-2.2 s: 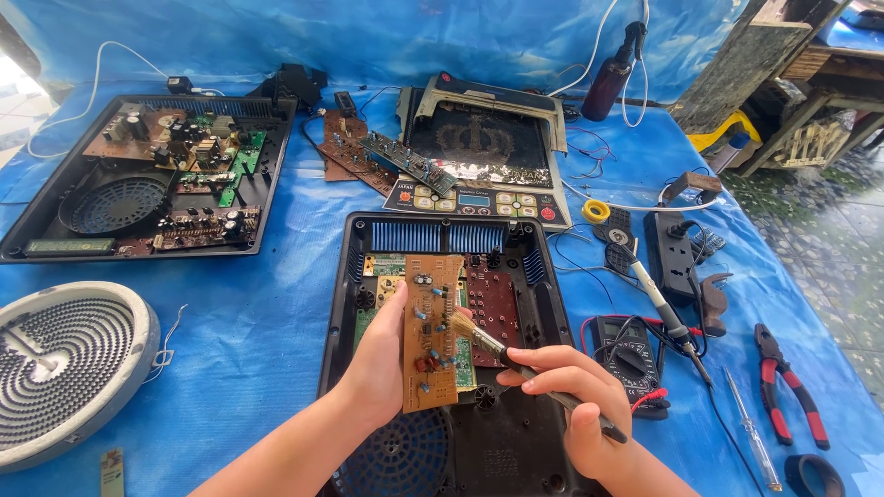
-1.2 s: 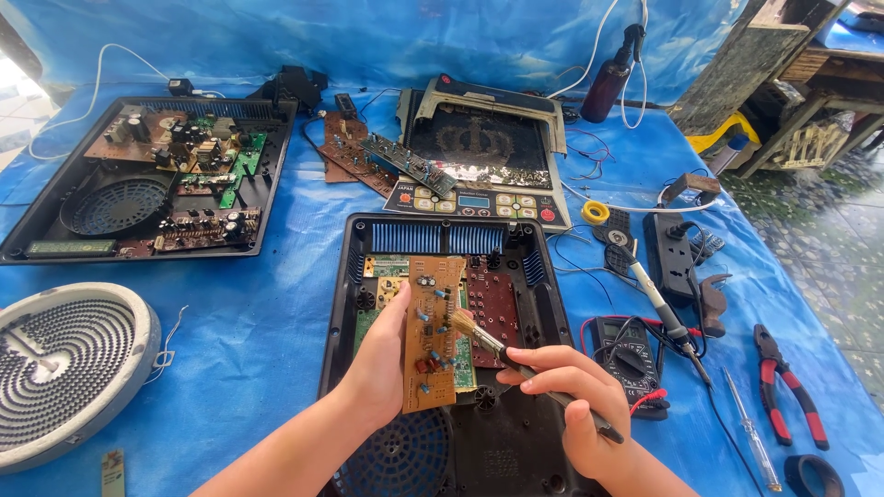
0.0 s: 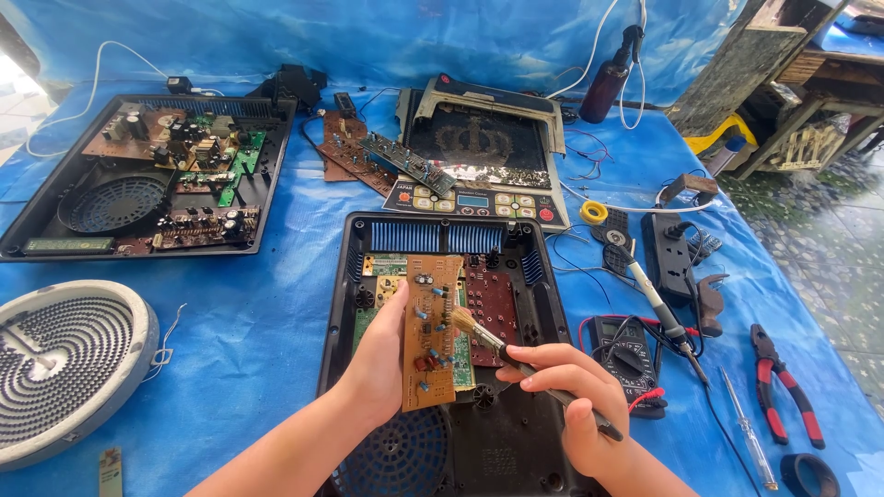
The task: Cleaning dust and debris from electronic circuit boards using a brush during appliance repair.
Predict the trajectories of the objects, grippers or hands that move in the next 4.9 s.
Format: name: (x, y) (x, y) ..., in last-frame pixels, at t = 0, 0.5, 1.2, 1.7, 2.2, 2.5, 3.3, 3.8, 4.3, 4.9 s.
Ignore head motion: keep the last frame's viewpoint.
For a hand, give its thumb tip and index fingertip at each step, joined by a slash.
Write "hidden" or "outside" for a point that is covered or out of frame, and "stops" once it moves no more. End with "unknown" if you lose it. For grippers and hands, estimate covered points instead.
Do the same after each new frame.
right hand: (579, 398)/(522, 390) (577, 395)/(522, 387) (574, 395)/(522, 386) (576, 395)/(522, 389) (574, 394)/(520, 388) (571, 394)/(520, 389) (547, 397)/(516, 391) (552, 378)/(518, 371) (545, 386)/(515, 375) (540, 391)/(517, 372)

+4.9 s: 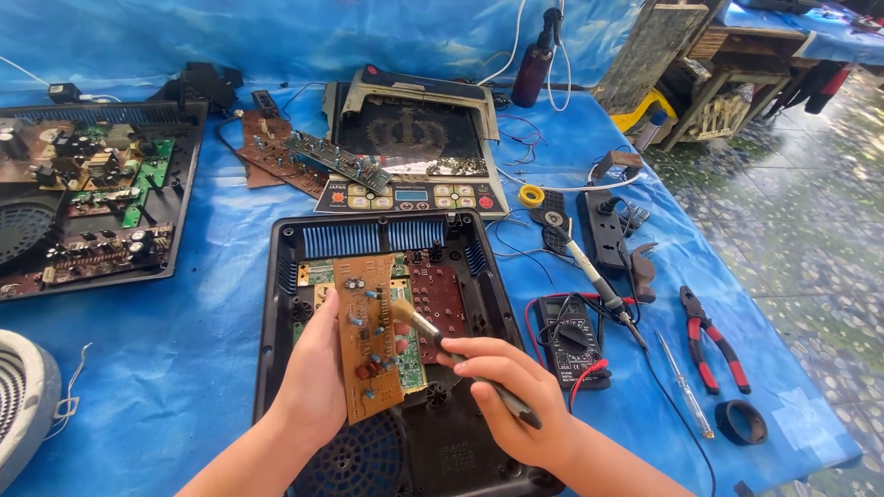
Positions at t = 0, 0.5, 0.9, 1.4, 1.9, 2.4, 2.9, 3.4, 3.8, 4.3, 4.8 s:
paintbrush with black and grey handle: (464, 362) (471, 363) (459, 369) (462, 373) (455, 373) (459, 392) (460, 421) (450, 410) (447, 423) (450, 413) (439, 408)
left hand: (334, 289)/(393, 288) (333, 290)/(387, 284) (335, 289)/(387, 287) (335, 287)/(390, 280) (338, 287)/(394, 286) (345, 290)/(405, 298) (313, 286)/(377, 279) (311, 288)/(378, 288) (321, 291)/(371, 281) (347, 296)/(397, 300) (348, 295)/(403, 313)
right hand: (478, 386)/(455, 369) (492, 400)/(463, 380) (472, 401)/(450, 382) (483, 418)/(455, 388) (485, 432)/(448, 404) (505, 441)/(453, 422) (494, 430)/(451, 439) (505, 439)/(452, 435) (485, 433)/(447, 446) (494, 423)/(447, 429) (471, 444)/(438, 438)

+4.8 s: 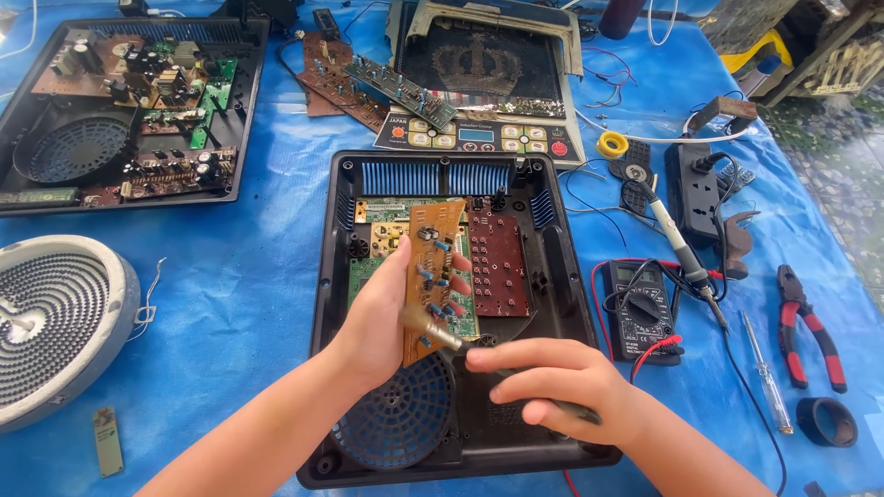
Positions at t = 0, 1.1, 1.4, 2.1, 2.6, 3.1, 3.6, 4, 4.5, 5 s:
paintbrush with black and grey handle: (497, 367) (521, 344) (519, 354) (545, 302) (551, 336) (548, 320) (548, 319) (550, 325) (555, 328) (549, 336)
left hand: (407, 237)/(463, 262) (398, 231)/(469, 257) (397, 231)/(457, 245) (390, 230)/(459, 245) (396, 232)/(459, 239) (403, 233)/(467, 243) (402, 234)/(468, 244) (400, 232)/(467, 248) (399, 233)/(469, 259) (398, 234)/(465, 249)
right hand: (532, 410)/(493, 397) (574, 376)/(516, 361) (563, 382)/(510, 371) (553, 318)/(535, 300) (550, 335)/(538, 328) (558, 338)/(541, 315) (566, 318)/(546, 317) (569, 320)/(545, 323) (582, 324)/(552, 325) (562, 331)/(543, 334)

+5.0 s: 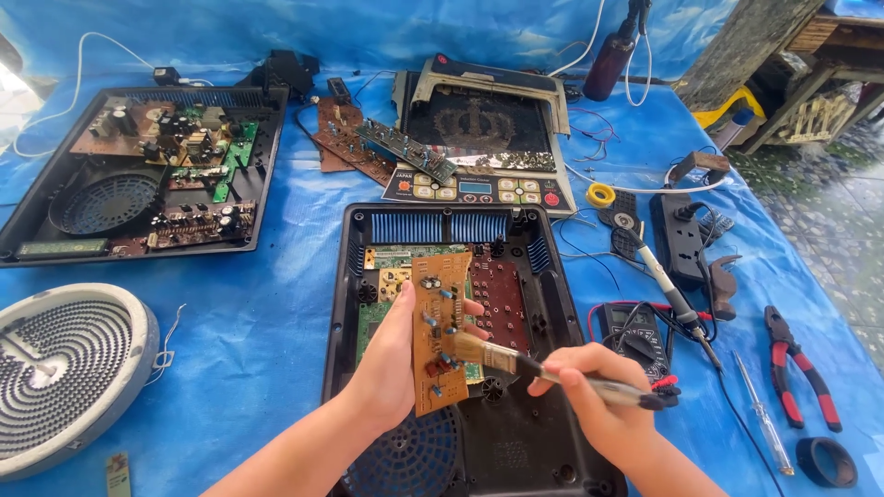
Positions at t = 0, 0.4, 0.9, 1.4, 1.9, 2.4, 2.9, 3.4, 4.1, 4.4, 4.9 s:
brown circuit board with blue capacitors: (439, 333) (447, 343) (459, 370) (449, 372) (453, 368) (449, 355) (446, 358) (449, 366) (451, 359) (444, 361) (443, 363)
paintbrush with black and grey handle: (551, 374) (545, 356) (585, 349) (563, 377) (587, 352) (585, 350) (545, 372) (536, 382) (550, 367) (537, 373) (533, 376)
left hand: (411, 281)/(470, 293) (421, 287)/(476, 305) (445, 307)/(486, 273) (438, 297)/(484, 274) (454, 309)/(496, 288) (436, 298)/(476, 267) (431, 297)/(468, 262) (433, 304)/(460, 261) (429, 296)/(456, 258) (425, 289)/(464, 267) (436, 297)/(462, 261)
right hand: (563, 370)/(546, 373) (564, 380)/(541, 357) (643, 360)/(592, 346) (599, 390)/(566, 370) (634, 364)/(588, 351) (620, 337)/(579, 347) (568, 397)/(535, 377) (565, 410)/(524, 387) (568, 381)/(539, 368) (554, 393)/(525, 374) (551, 406)/(521, 377)

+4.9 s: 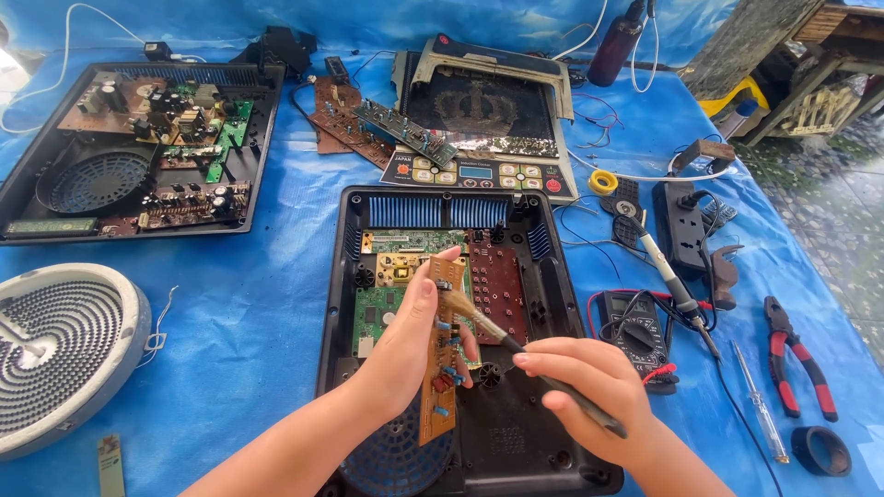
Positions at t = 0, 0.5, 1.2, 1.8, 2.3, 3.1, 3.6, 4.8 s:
brown circuit board with blue capacitors: (441, 349) (441, 349) (440, 352) (436, 346) (436, 341) (429, 325) (402, 315) (434, 318)
paintbrush with black and grey handle: (532, 363) (535, 366) (547, 381) (527, 388) (528, 404) (541, 397) (527, 406) (551, 379)
left hand: (434, 281)/(461, 246) (437, 281)/(467, 252) (436, 279)/(473, 259) (423, 275)/(459, 251) (424, 281)/(462, 254) (395, 272)/(440, 240) (352, 279)/(391, 236) (398, 292)/(443, 255)
right hand: (550, 393)/(520, 364) (553, 398)/(523, 367) (576, 404)/(535, 384) (553, 412)/(511, 398) (552, 419)/(507, 415) (559, 389)/(523, 403) (553, 397)/(513, 415) (585, 390)/(542, 385)

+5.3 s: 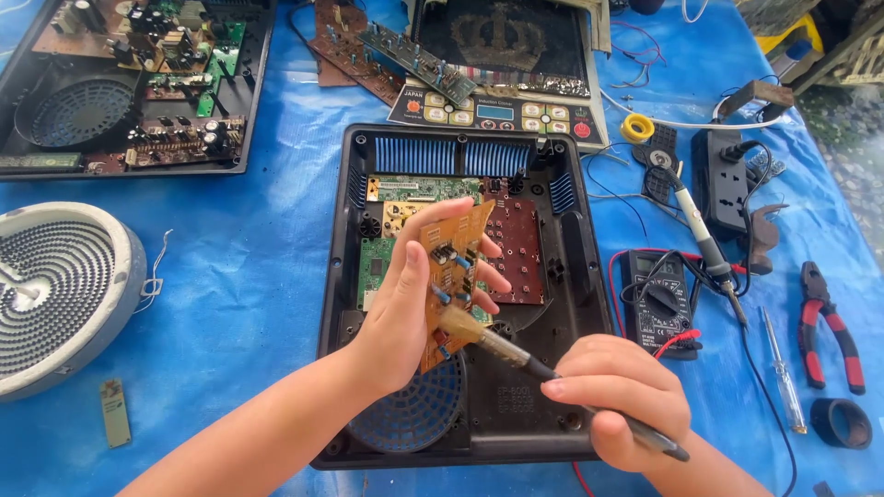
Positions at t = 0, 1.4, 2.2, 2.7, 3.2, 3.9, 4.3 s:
brown circuit board with blue capacitors: (447, 283) (453, 306) (454, 302) (456, 299) (467, 293) (470, 289) (460, 289)
paintbrush with black and grey handle: (559, 385) (553, 323) (549, 313) (572, 330) (578, 342) (576, 340) (570, 332)
left hand: (417, 247)/(471, 210) (427, 243)/(485, 194) (425, 244)/(510, 244) (432, 248)/(503, 215) (456, 264)/(508, 215) (459, 274)/(509, 219) (451, 265)/(504, 221)
right hand: (604, 417)/(551, 388) (557, 367)/(541, 317) (539, 355)/(541, 290) (580, 367)/(563, 298) (603, 377)/(575, 315) (596, 375)/(575, 313) (569, 365)/(571, 315)

